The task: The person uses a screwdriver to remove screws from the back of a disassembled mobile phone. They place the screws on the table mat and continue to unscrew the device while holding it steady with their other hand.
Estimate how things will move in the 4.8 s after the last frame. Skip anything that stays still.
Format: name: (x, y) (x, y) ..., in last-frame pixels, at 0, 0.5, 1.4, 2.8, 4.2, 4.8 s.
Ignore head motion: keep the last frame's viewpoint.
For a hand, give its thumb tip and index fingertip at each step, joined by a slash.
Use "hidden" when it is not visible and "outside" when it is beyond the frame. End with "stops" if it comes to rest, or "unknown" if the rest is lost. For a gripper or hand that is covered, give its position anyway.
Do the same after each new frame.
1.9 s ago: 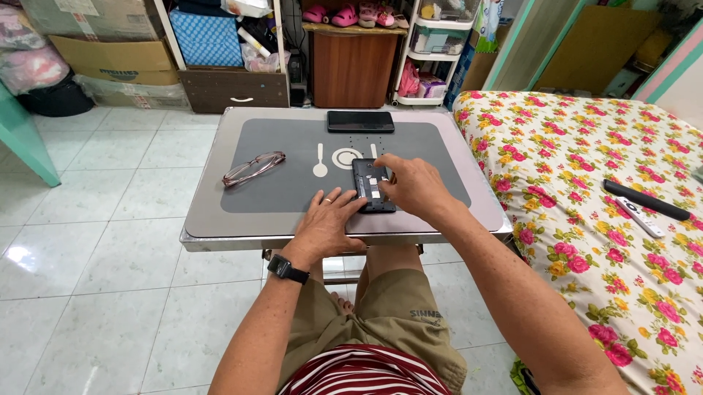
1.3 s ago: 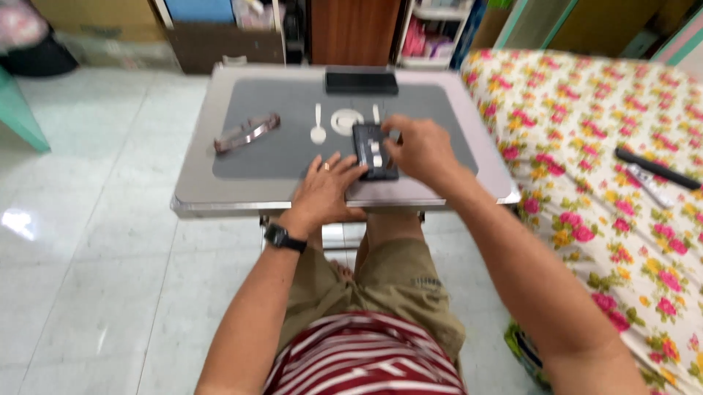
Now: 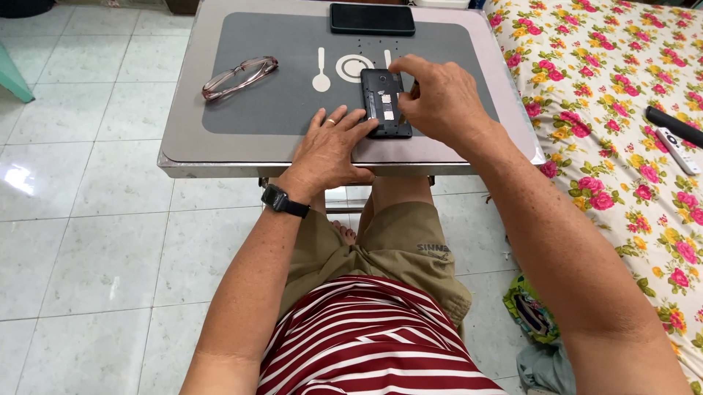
gold precision screwdriver: (410, 97) (411, 99) (411, 101) hidden (432, 92) (433, 42)
left hand: (372, 179)/(377, 122) (372, 180)/(377, 123) (373, 181)/(377, 123) (370, 181)/(377, 122) (372, 184)/(379, 126) (352, 76)/(356, 55)
right hand: (411, 92)/(392, 68) (397, 90)/(396, 68) (401, 90)/(399, 69) (394, 96)/(393, 74) (430, 87)/(424, 61) (430, 34)/(438, 8)

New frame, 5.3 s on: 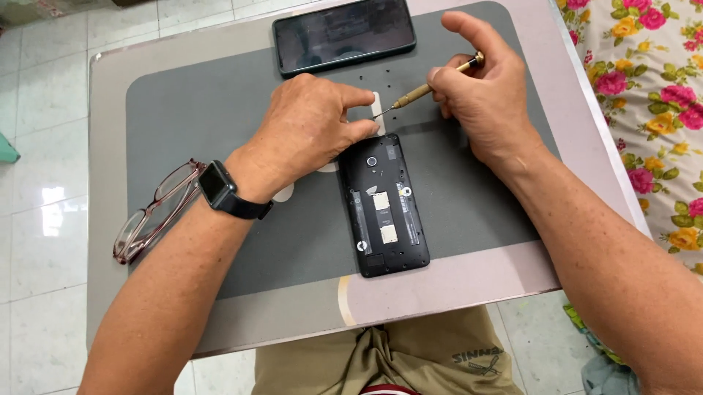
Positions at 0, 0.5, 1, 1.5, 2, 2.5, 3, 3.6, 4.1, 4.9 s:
gold precision screwdriver: (428, 87) (444, 76) (438, 82) (441, 75) (495, 14) outside outside outside outside hidden
tiny black screw: (372, 118) (385, 104) (385, 109) (372, 118) (359, 127) stops
left hand: (372, 124)/(375, 104) (358, 111)/(357, 128) (379, 112)/(379, 120) (360, 107)/(369, 112) (330, 124)/(304, 152) (370, 192)/(342, 147) (369, 194)/(331, 155) (354, 196)/(347, 196) (334, 185)/(325, 188) (329, 185)/(332, 178)
right hand: (434, 76)/(441, 18) (447, 68)/(454, 17) (441, 73)/(445, 19) (447, 64)/(451, 18) (520, 12)/(506, 12) outside outside outside outside outside

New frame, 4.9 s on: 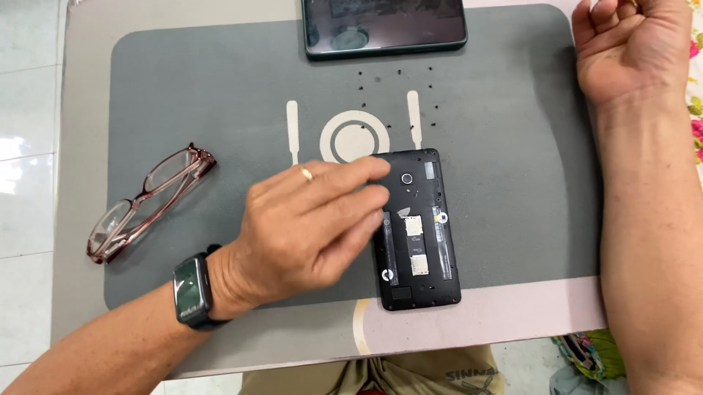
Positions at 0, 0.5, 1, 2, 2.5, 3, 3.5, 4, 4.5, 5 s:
gold precision screwdriver: hidden hidden hidden (517, 36) outside (492, 37) (473, 41) (469, 45) (484, 40) (497, 31)
tiny black screw: (399, 72) (399, 72) (399, 72) (399, 72) (399, 72) (399, 72) (399, 72) (399, 72) (415, 57) (431, 47)
left hand: (377, 208)/(379, 199) (432, 299)/(418, 267) (390, 218)/(392, 194) (413, 248)/(413, 202) (414, 256)/(416, 226) (406, 255)/(414, 240) (422, 267)/(408, 244) (419, 267)/(405, 244) (399, 249)/(390, 243) (395, 249)/(387, 243)
right hand: outside outside outside (522, 6)/outside outside (485, 34)/outside (467, 36)/outside (463, 41)/outside (485, 34)/outside (503, 20)/outside

